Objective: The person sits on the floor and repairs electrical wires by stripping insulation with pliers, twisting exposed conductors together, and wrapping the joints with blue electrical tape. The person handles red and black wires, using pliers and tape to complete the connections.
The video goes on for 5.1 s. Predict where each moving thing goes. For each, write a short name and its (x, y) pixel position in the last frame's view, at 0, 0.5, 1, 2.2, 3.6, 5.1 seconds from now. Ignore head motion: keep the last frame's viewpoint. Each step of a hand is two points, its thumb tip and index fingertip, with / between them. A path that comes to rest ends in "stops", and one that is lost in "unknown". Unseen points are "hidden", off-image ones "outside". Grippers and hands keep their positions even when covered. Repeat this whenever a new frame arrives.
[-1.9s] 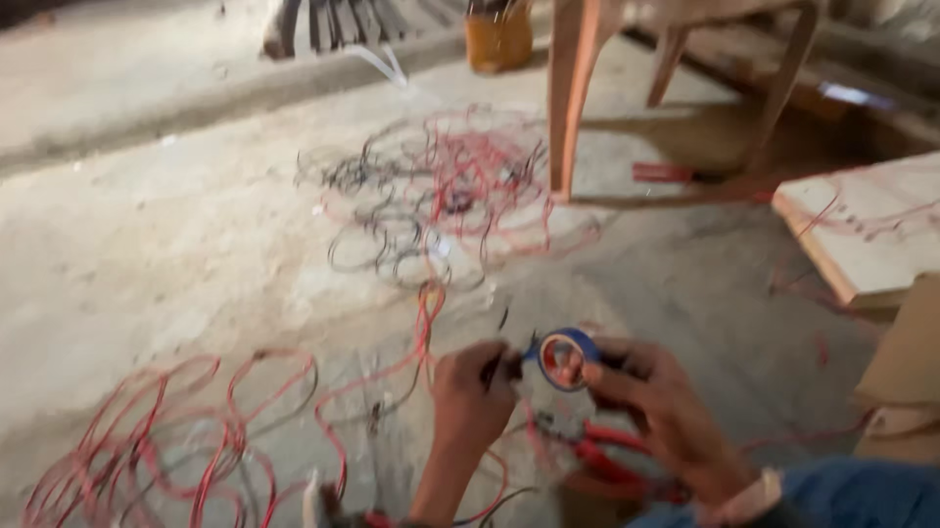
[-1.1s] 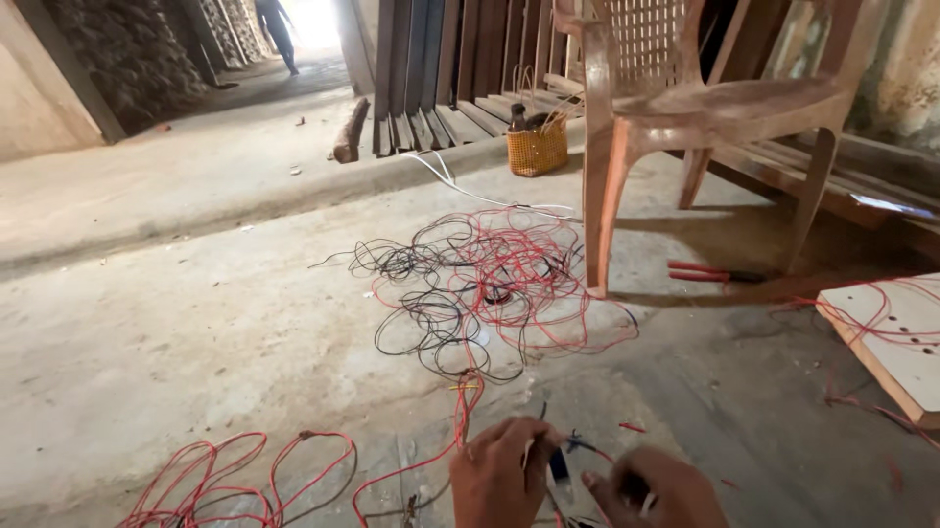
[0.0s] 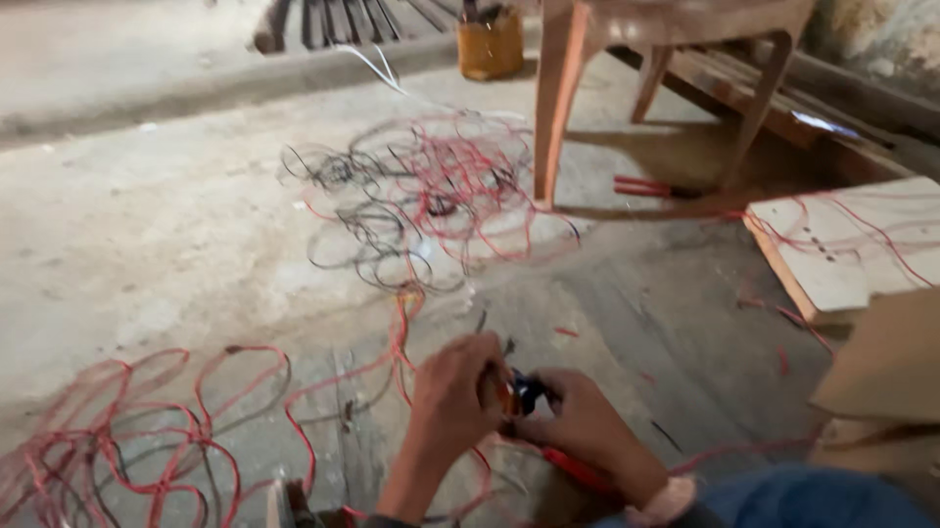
blue electrical tape roll: (521, 395) (541, 376) (533, 365) hidden (557, 369) (543, 367)
long red wire with taped splices: (496, 389) (504, 362) (502, 355) hidden (524, 361) (534, 396)
left hand: (493, 376)/(495, 367) (503, 357)/(500, 350) (510, 354)/(499, 354) (525, 366)/(523, 363) (525, 361)/(517, 358) (524, 399)/(534, 385)
right hand: (509, 427)/(523, 405) (524, 370)/(533, 384) (546, 374)/(549, 368) (568, 332)/(574, 335) (559, 359)/(560, 376) (555, 379)/(542, 367)

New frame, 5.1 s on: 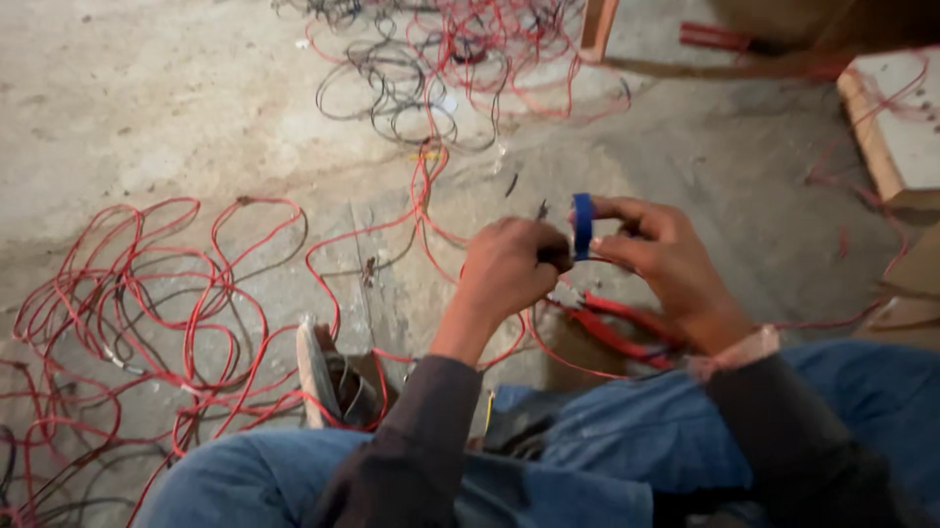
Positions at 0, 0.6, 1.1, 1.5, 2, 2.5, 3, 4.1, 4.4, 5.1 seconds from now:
blue electrical tape roll: (583, 226) (566, 246) (561, 289) (590, 263) (637, 224) (910, 245) stops
long red wire with taped splices: (566, 258) (539, 230) (545, 261) (530, 276) (476, 205) (559, 233) (479, 171) (246, 78) (273, 148) (528, 177)
left hand: (555, 260)/(567, 247) (542, 227)/(535, 223) (542, 223)/(517, 263) (504, 256)/(495, 260) (446, 207)/(435, 221) (530, 227)/(528, 222) (405, 156)/(350, 153) outside outside outside
right hand: (594, 240)/(579, 228) (575, 241)/(613, 256) (550, 267)/(542, 286) (510, 282)/(525, 309) (597, 228)/(602, 226) (603, 244)/(603, 251) (650, 232)/(647, 242) (655, 28)/(669, 20) (692, 88)/(713, 85) (706, 142)/(700, 159)

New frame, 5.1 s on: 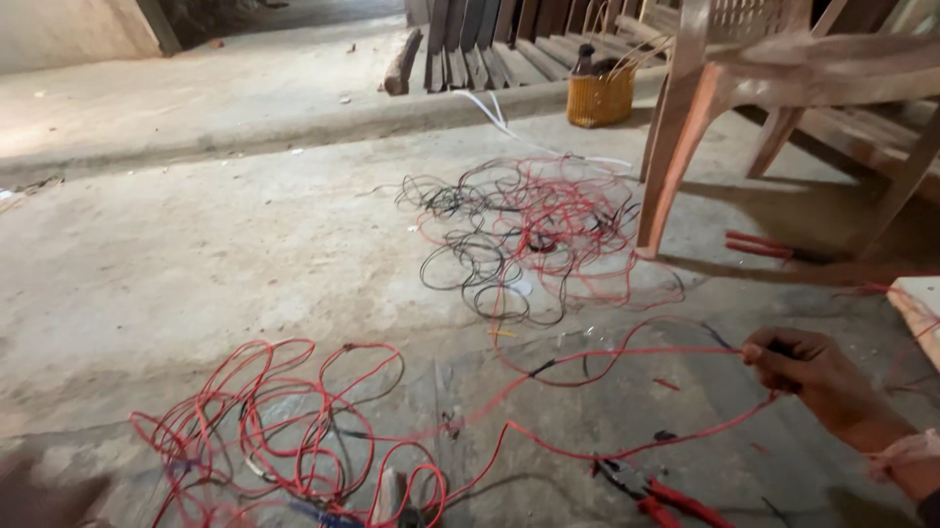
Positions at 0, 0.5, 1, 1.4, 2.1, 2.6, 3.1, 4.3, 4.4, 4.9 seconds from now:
long red wire with taped splices: (587, 355) (601, 373) (572, 355) (566, 339) (370, 266) (365, 337) (532, 472) (569, 411) (568, 407) (570, 421)
left hand: (110, 443)/(54, 404) (535, 379)/(536, 379) (490, 342)/(486, 341) (462, 332)/(458, 334) (127, 248)/(59, 270) outside outside (542, 423)/(554, 421) (541, 421)/(550, 417) (547, 436)/(553, 437)
right hand: (752, 343)/(749, 357) (673, 392)/(672, 391) (675, 387)/(659, 369) (684, 369)/(686, 382) (738, 348)/(747, 356) unknown

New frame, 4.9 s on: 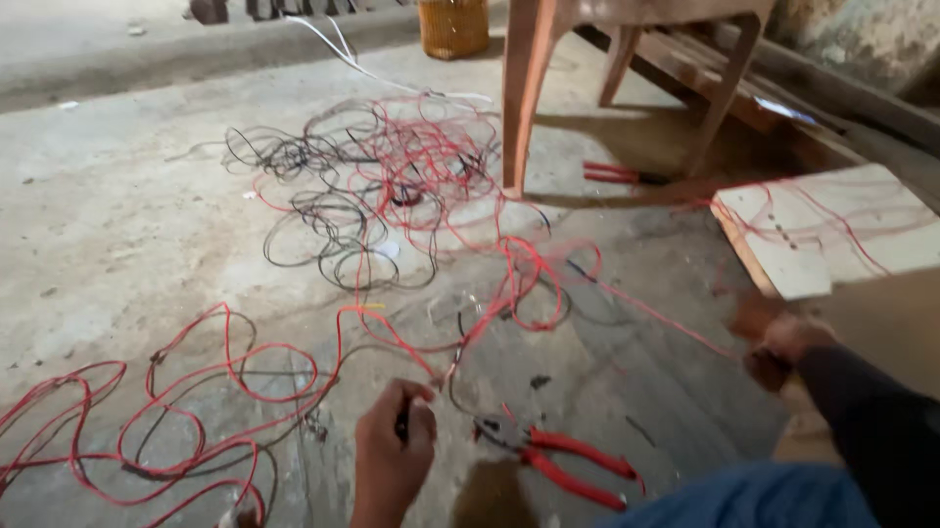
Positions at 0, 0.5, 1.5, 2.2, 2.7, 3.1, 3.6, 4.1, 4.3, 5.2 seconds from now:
red-handled combination pliers: (549, 455) (549, 455) (524, 449) (478, 412) (482, 415) (483, 415) (486, 416) (490, 419) (488, 419) (468, 418)
long red wire with taped splices: (441, 383) (443, 390) (404, 366) (407, 359) (435, 385) (438, 381) (439, 386) (447, 384) (442, 383) (420, 381)
left hand: (419, 405)/(426, 404) (434, 403)/(441, 400) (394, 378)/(398, 378) (401, 372)/(399, 376) (428, 390)/(424, 394) (429, 389)/(427, 395) (433, 390)/(432, 395) (438, 388)/(437, 388) (435, 389)/(433, 388) (408, 388)/(408, 385)
right hand: (728, 327)/(734, 324) (735, 336)/(739, 332) (521, 449)/(539, 430) (510, 468)/(485, 442) (502, 462)/(484, 436) (505, 458)/(485, 438) (486, 443)/(481, 435) (469, 437)/(485, 460) (472, 433)/(485, 454) (493, 478)/(488, 480)

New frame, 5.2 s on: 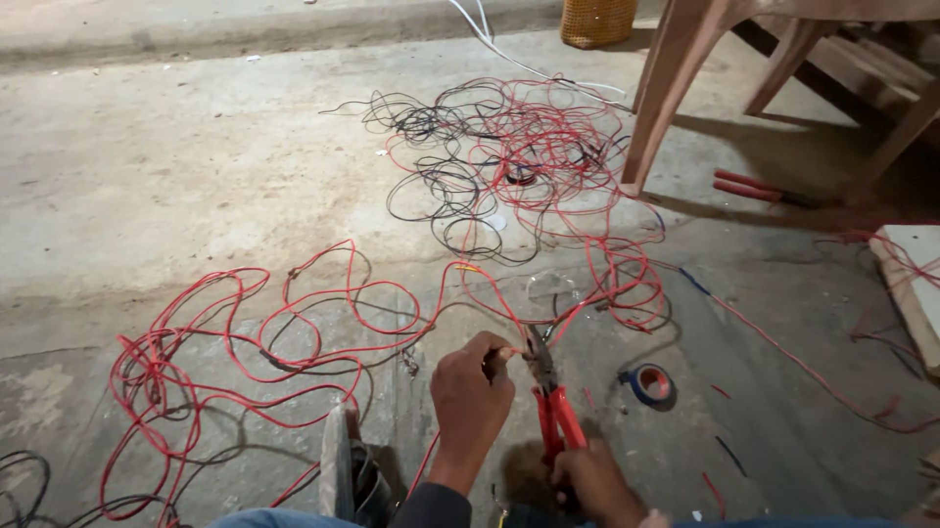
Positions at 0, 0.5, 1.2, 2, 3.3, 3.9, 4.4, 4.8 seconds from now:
red-handled combination pliers: (552, 399) (546, 396) (542, 400) (530, 413) (536, 403) (560, 386) (562, 387) (571, 390)
long red wire with taped splices: (515, 351) (514, 346) (487, 326) (497, 361) (487, 315) (518, 329) (523, 331) (530, 332)
left hand: (503, 354)/(504, 350) (497, 348)/(497, 345) (483, 332)/(480, 337) (474, 332)/(473, 333) (480, 315)/(473, 324) (524, 336)/(517, 344) (530, 339)/(525, 348) (538, 340)/(533, 346)
right hand: (558, 466)/(552, 467) (551, 467)/(541, 464) (556, 479)/(538, 450) (528, 485)/(527, 443) (540, 457)/(538, 406) (563, 451)/(566, 389) (560, 434)/(556, 412) (570, 443)/(561, 445)

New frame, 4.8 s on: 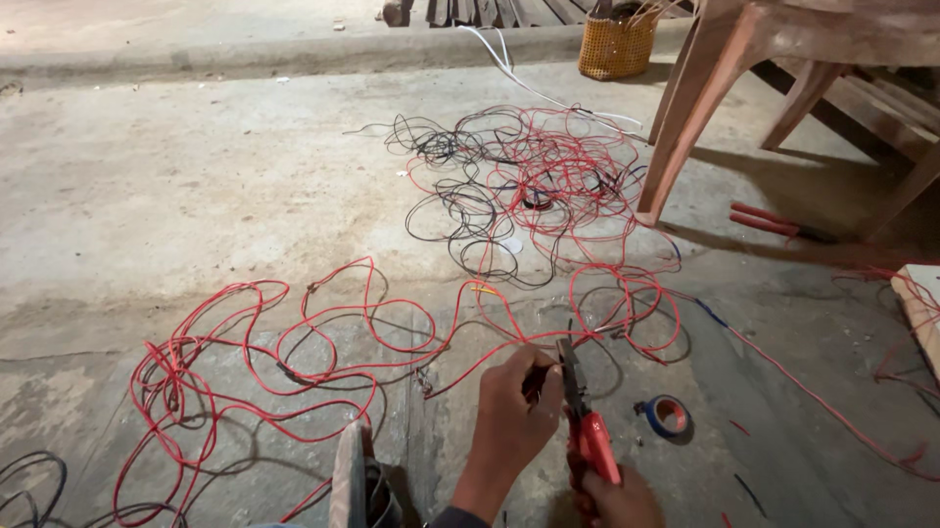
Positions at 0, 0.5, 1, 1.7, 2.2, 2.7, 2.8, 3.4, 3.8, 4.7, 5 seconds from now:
red-handled combination pliers: (585, 419) (584, 417) (579, 416) (580, 416) (584, 417) (578, 425) (577, 421) (634, 399) (580, 417) (590, 409) (608, 397)
long red wire with taped splices: (548, 359) (546, 354) (545, 356) (545, 356) (548, 365) (548, 364) (548, 362) (521, 351) (528, 359) (547, 369) (562, 371)
left hand: (556, 367)/(550, 373) (553, 365)/(546, 367) (551, 369)/(547, 370) (550, 369)/(547, 369) (552, 373)/(546, 373) (554, 372)/(549, 374) (555, 372)/(549, 370) (513, 368)/(514, 353) (526, 365)/(517, 376) (553, 385)/(544, 384) (560, 386)/(555, 378)
right hand: (582, 474)/(572, 476) (578, 473)/(567, 473) (579, 483)/(563, 458) (583, 491)/(562, 461) (588, 489)/(575, 466) (579, 513)/(558, 482) (579, 513)/(555, 483) (636, 458)/(628, 448) (593, 490)/(575, 436) (596, 477)/(583, 439) (603, 463)/(588, 440)

